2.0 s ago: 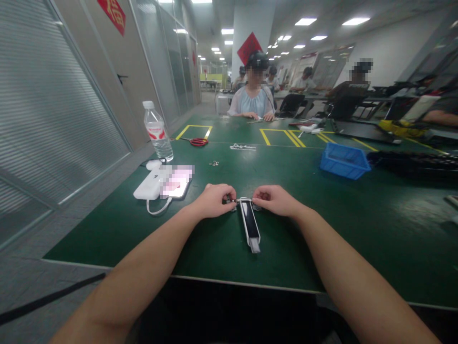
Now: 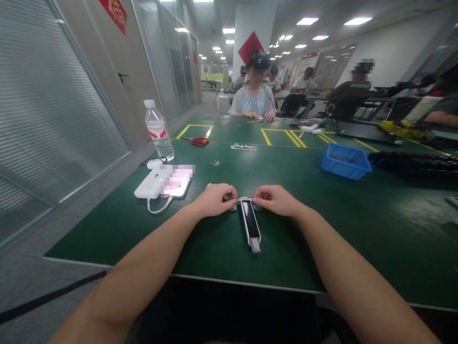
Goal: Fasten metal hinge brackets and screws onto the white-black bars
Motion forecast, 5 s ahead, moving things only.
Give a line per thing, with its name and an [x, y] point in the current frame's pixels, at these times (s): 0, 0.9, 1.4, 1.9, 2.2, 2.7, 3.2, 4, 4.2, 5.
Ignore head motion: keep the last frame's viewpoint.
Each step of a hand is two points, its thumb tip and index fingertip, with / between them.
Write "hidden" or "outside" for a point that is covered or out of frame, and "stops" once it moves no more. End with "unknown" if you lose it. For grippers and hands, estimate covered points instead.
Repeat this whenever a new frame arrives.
left hand: [235, 202]/[235, 201] [237, 201]/[235, 200] [238, 204]/[236, 200] [236, 199]/[236, 199] [237, 202]/[237, 200] [238, 204]/[237, 202] [236, 199]/[237, 198] [228, 192]/[230, 191] [236, 191]/[237, 190] [245, 197]/[245, 197]
right hand: [253, 201]/[255, 204] [253, 201]/[255, 204] [253, 201]/[255, 204] [254, 201]/[256, 204] [253, 201]/[255, 204] [254, 201]/[255, 204] [254, 201]/[255, 204] [256, 192]/[256, 193] [254, 190]/[252, 187] [246, 200]/[249, 193]

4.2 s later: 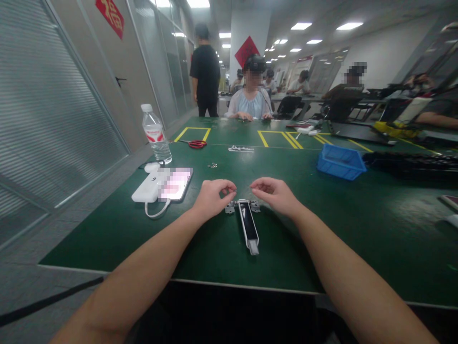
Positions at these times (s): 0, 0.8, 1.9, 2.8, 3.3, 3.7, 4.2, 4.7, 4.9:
left hand: [234, 194]/[235, 192] [243, 199]/[243, 200] [246, 213]/[244, 196] [246, 213]/[244, 198] stops
right hand: [252, 193]/[250, 189] [244, 202]/[247, 195] [256, 205]/[253, 202] [255, 205]/[253, 199] [255, 205]/[253, 199] [256, 205]/[253, 200] [255, 202]/[252, 199] [255, 203]/[252, 202] [255, 203]/[252, 203]

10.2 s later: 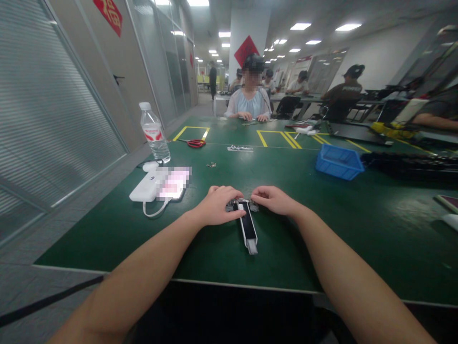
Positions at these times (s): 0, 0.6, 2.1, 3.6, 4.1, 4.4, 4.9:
white-black bar with metal hinge brackets: [248, 225] [248, 225] [247, 225] [248, 223] [248, 223] [248, 221] [251, 213]
left hand: [244, 213]/[243, 201] [244, 213]/[243, 201] [245, 213]/[244, 203] [239, 205]/[240, 197] [234, 202]/[232, 202] [234, 200]/[233, 201] [235, 191]/[235, 189]
right hand: [250, 198]/[252, 202] [250, 199]/[253, 204] [249, 201]/[251, 204] [254, 201]/[254, 205] [255, 202]/[253, 203] [256, 200]/[255, 202] [262, 190]/[261, 192]

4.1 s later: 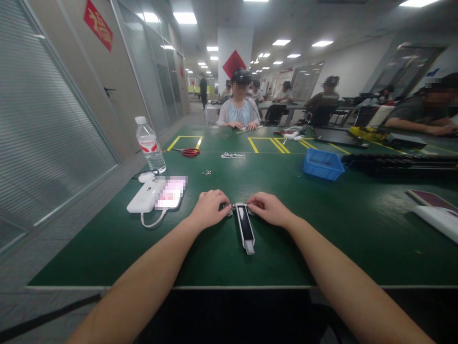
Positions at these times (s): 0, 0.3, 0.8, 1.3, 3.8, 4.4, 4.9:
white-black bar with metal hinge brackets: [245, 226] [245, 225] [247, 217] [245, 221] [404, 230] stops
left hand: [230, 207]/[229, 207] [230, 206]/[229, 207] [231, 197]/[231, 195] [231, 201]/[231, 201] [233, 213]/[235, 204] stops
right hand: [251, 207]/[248, 208] [251, 204]/[251, 207] [256, 195]/[255, 197] [246, 196]/[250, 199] [414, 223]/[412, 221] [415, 225]/[418, 225] [417, 224]/[423, 229]

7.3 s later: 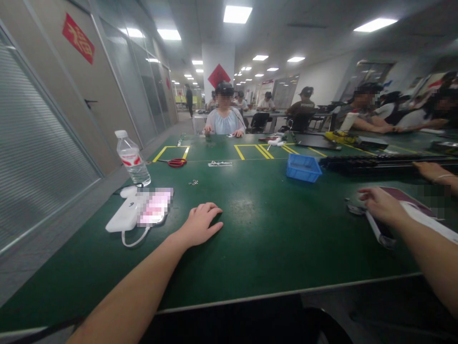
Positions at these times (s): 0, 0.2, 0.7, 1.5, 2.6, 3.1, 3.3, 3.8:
white-black bar with metal hinge brackets: [379, 228] [379, 228] [380, 227] [375, 211] [379, 208] [379, 210] stops
right hand: [368, 201]/[358, 194] [352, 200]/[345, 190] [359, 212]/[376, 223] [369, 216]/[376, 209] [375, 206]/[372, 204] unknown

